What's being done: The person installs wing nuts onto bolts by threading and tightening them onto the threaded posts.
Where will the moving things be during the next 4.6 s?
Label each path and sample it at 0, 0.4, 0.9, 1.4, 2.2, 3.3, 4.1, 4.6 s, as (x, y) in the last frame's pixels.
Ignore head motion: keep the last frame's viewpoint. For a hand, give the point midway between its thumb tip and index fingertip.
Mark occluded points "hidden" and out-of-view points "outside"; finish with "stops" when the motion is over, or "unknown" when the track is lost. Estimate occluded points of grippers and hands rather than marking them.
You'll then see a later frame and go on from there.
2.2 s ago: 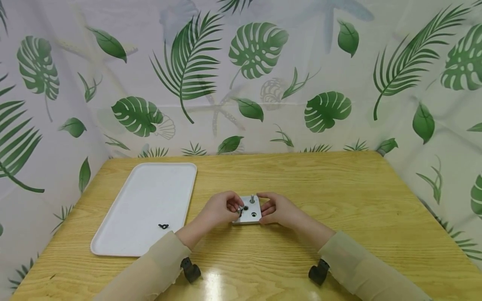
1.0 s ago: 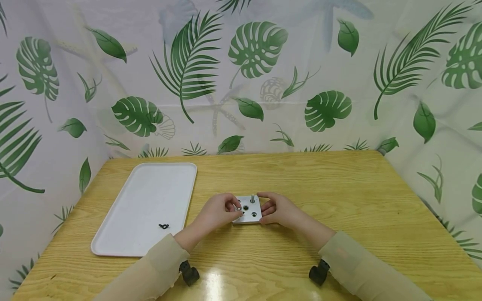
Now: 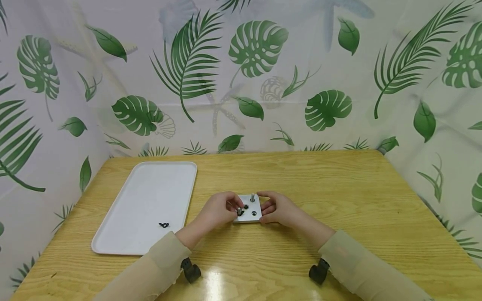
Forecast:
left hand: (246, 207) (246, 204) (251, 205) (250, 207) (247, 207) (247, 206) (242, 206) (220, 205)

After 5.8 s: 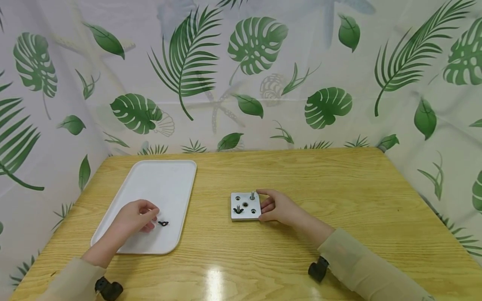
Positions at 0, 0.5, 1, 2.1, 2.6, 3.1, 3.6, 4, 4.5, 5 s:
black wing nut: (163, 223) (163, 223) (164, 223) (163, 214) (171, 204) (183, 198) (207, 189) (226, 182) (250, 186) (256, 190)
left hand: (173, 206) (178, 214) (181, 216) (178, 208) (185, 202) (197, 196) (219, 186) (236, 180) (257, 183) (263, 186)

